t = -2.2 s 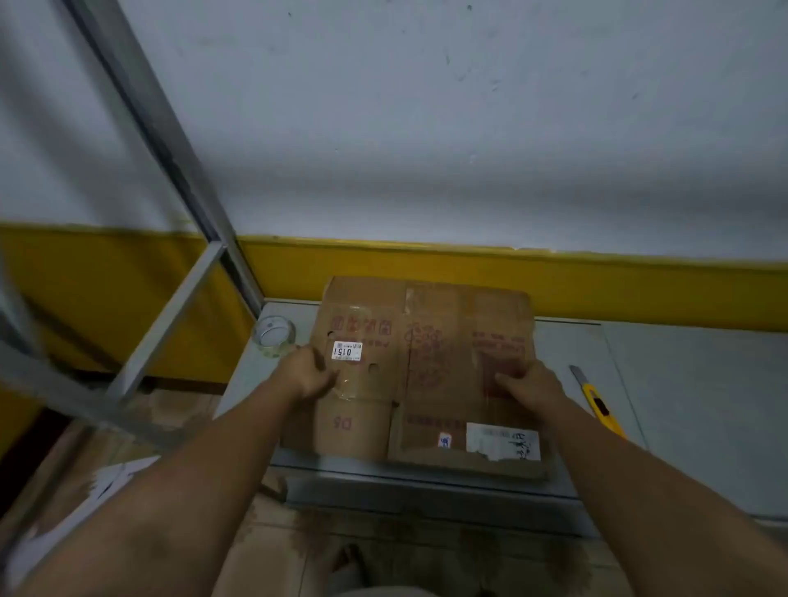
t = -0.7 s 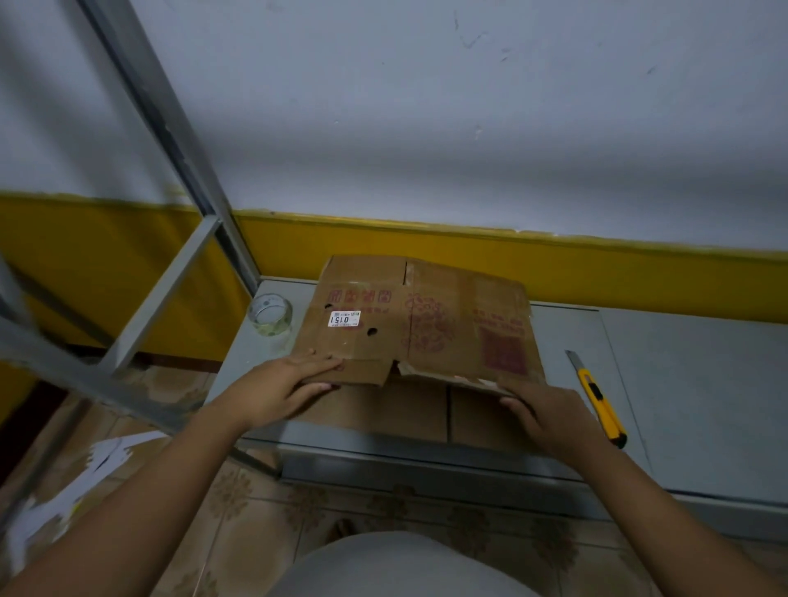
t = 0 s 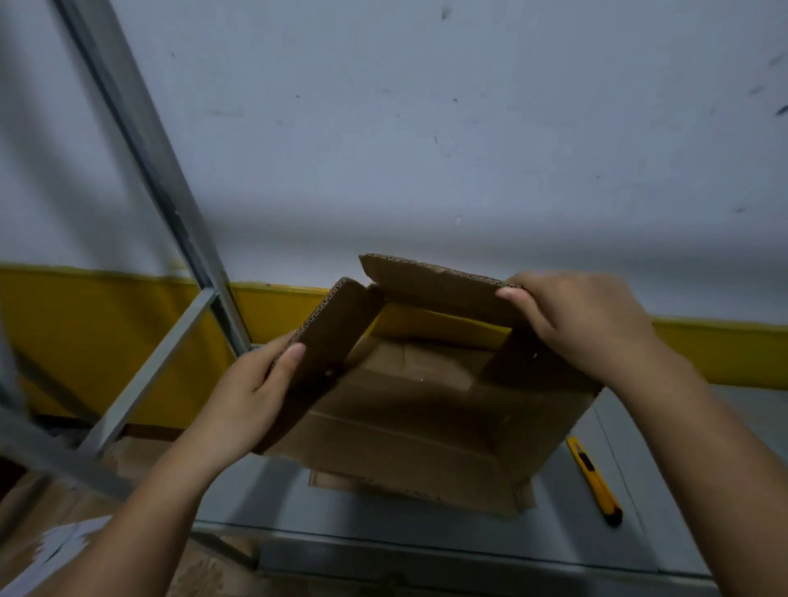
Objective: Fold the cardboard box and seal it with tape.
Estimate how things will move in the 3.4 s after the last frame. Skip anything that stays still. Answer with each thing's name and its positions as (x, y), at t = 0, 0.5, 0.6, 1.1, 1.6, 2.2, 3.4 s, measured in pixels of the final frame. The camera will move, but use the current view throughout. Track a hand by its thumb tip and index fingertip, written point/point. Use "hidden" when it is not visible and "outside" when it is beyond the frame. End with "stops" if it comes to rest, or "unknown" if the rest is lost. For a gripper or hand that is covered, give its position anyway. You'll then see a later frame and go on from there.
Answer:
brown cardboard box: (431, 388) (452, 364) (455, 362) (466, 360) (475, 393) (471, 378) (461, 372)
left hand: (302, 347)/(325, 344) (295, 305)/(319, 286) (334, 306)/(320, 271) (401, 338)/(372, 258) (399, 341)/(377, 273) (389, 247)/(388, 275) (400, 300)/(397, 289)
right hand: (507, 290)/(518, 297) (458, 242)/(478, 261) (458, 242)/(478, 263) (505, 245)/(512, 233) (704, 278)/(668, 263) (650, 347)/(636, 313) (581, 434)/(589, 370)

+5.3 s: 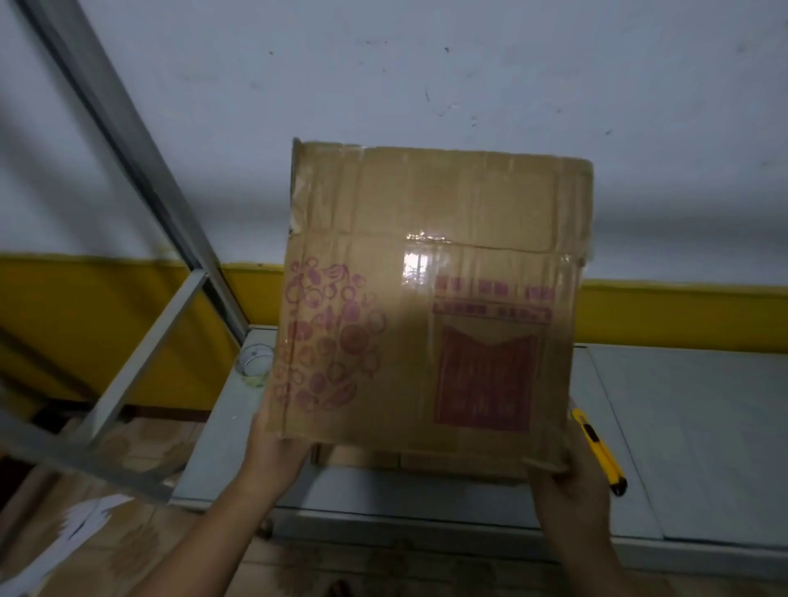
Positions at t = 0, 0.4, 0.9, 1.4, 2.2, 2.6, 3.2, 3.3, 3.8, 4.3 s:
brown cardboard box: (431, 305) (434, 319) (428, 343) (428, 335) (428, 338) (425, 349) (426, 353) (425, 354) (424, 360) (426, 362)
left hand: (309, 419)/(310, 389) (344, 382)/(332, 346) (317, 377)/(333, 380) (332, 358)/(351, 383) (334, 273)/(340, 257) (370, 297)/(371, 274) (368, 315)/(340, 277) (373, 315)/(331, 248) (371, 312)/(354, 283) (344, 295)/(356, 281)
right hand: (528, 435)/(537, 409) (484, 387)/(494, 369) (471, 454)/(484, 419) (512, 383)/(493, 380) (508, 334)/(509, 302) (507, 398)/(493, 313) (486, 355)/(483, 326) (486, 352)/(483, 327) (579, 340)/(528, 346) (501, 363)/(513, 347)

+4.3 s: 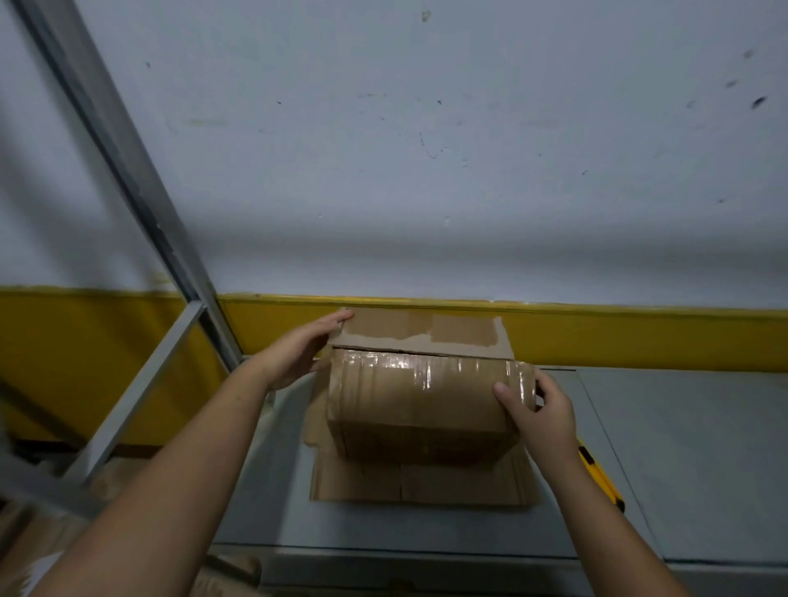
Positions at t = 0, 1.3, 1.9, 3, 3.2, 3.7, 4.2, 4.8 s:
brown cardboard box: (426, 388) (424, 372) (421, 371) (417, 376) (425, 382) (433, 392) (434, 390) (434, 383)
roll of clear tape: hidden (248, 388) (244, 391) (321, 342) (386, 346) (432, 347) (441, 346) (472, 335)
left hand: (346, 324)/(356, 310) (261, 413)/(251, 394) (252, 419)/(259, 383) (397, 321)/(342, 331) (453, 338)/(403, 348) (490, 348)/(440, 351) (488, 347)/(447, 355) (439, 378)/(434, 347)
right hand: (498, 387)/(509, 371) (464, 359)/(472, 324) (461, 356)/(466, 325) (449, 366)/(441, 354) (475, 349)/(462, 340) (477, 358)/(487, 340) (504, 335)/(495, 354) (513, 341)/(511, 358)

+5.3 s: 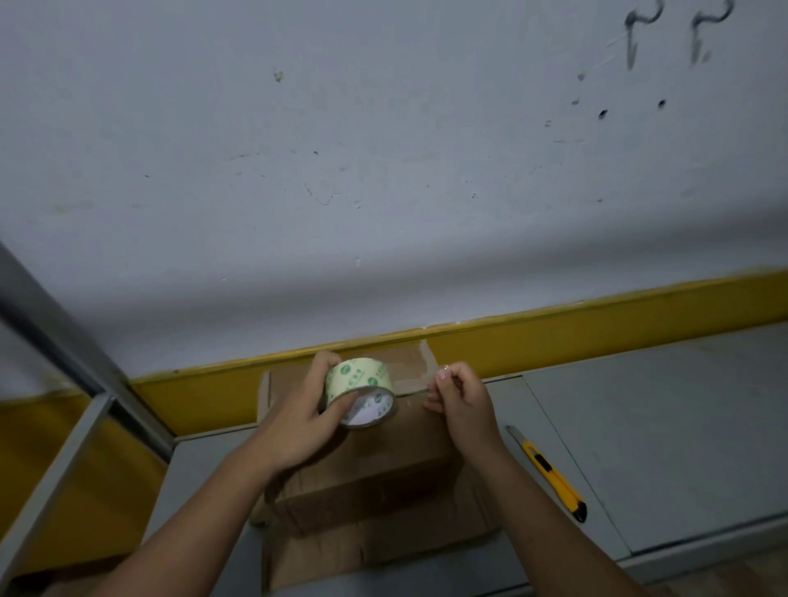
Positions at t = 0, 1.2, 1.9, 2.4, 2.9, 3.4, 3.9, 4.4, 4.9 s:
roll of clear tape: (361, 391) (377, 387) (385, 387) (390, 388) (395, 386) (397, 387) (352, 398) (320, 413) (248, 429)
left hand: (355, 389)/(341, 371) (361, 399)/(356, 376) (367, 387)/(367, 371) (374, 388)/(372, 373) (376, 385)/(378, 372) (392, 383)/(387, 392) (369, 373)/(347, 399) (329, 396)/(321, 412) (291, 399)/(240, 422)
right hand: (441, 373)/(436, 389) (455, 371)/(456, 394) (461, 377)/(455, 398) (444, 387)/(446, 412) (452, 364)/(447, 375) (428, 365)/(442, 357) (426, 372)/(445, 358) (428, 375)/(441, 363) (426, 377)/(436, 372)

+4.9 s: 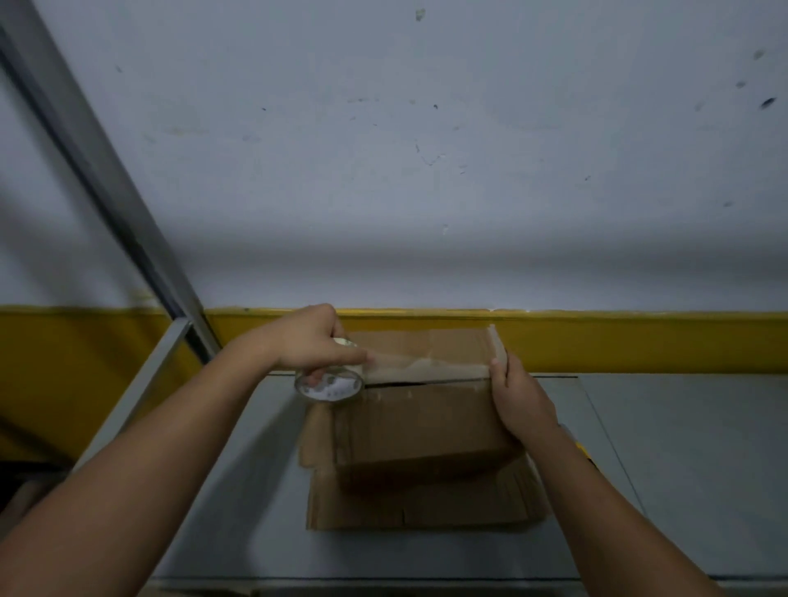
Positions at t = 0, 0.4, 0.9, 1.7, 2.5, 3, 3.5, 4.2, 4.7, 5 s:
roll of clear tape: (330, 375) (296, 383) (261, 410) (310, 456) (349, 498) (337, 492) (348, 491) (341, 516) (335, 522) (331, 520)
yellow utility knife: (584, 453) (584, 453) (584, 453) (584, 453) (584, 453) (586, 464) (599, 469) (397, 488) (414, 494) (407, 493)
left hand: (374, 355)/(321, 367) (326, 362)/(284, 375) (318, 386)/(268, 394) (344, 417)/(330, 443) (363, 443)/(331, 468) (349, 460)/(326, 456) (356, 458)/(338, 456) (360, 468)/(353, 454) (359, 475)/(349, 450) (356, 466)/(352, 469)
right hand: (496, 359)/(503, 356) (496, 358)/(503, 355) (491, 358)/(498, 362) (482, 334)/(478, 326) (444, 313)/(445, 315) (580, 488)/(610, 481) (589, 501)/(596, 513) (405, 522)/(398, 540) (418, 524)/(432, 559) (412, 515)/(432, 551)

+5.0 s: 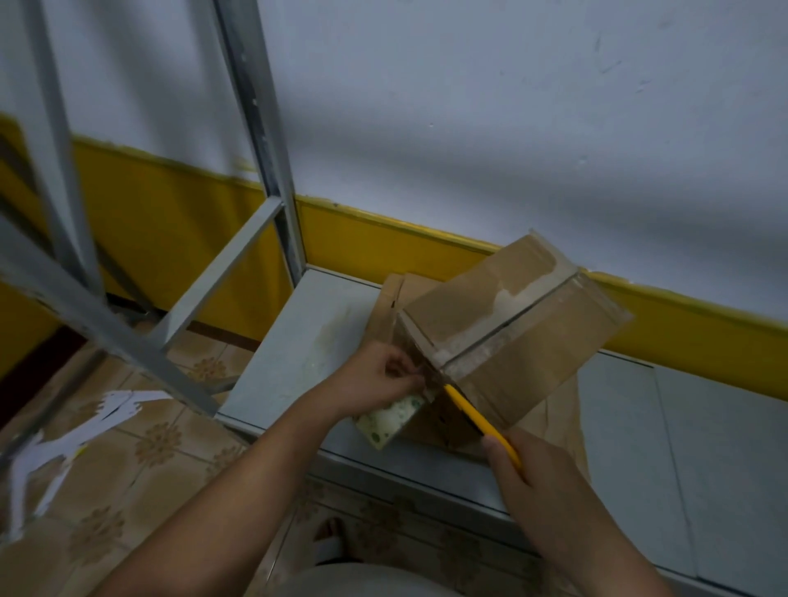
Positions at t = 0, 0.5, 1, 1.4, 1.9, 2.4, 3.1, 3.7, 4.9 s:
roll of clear tape: (392, 416) (393, 413) (390, 420) (391, 422) (371, 408) (367, 410) (361, 413) (417, 411) (462, 435)
yellow utility knife: (475, 416) (469, 403) (455, 407) (443, 400) (460, 416) (467, 428) (475, 436) (603, 501) (646, 482)
left hand: (425, 378)/(420, 379) (417, 371)/(410, 385) (415, 370)/(409, 387) (412, 371)/(408, 383) (392, 364)/(387, 372) (435, 362)/(396, 362) (422, 376)/(391, 375) (456, 357)/(437, 369) (500, 403)/(490, 397)
right hand: (487, 436)/(495, 473) (486, 423)/(489, 459) (466, 419)/(481, 452) (456, 407)/(488, 445) (479, 423)/(504, 450) (476, 431)/(499, 448) (478, 440)/(501, 458) (603, 504)/(597, 522) (634, 478)/(630, 480)

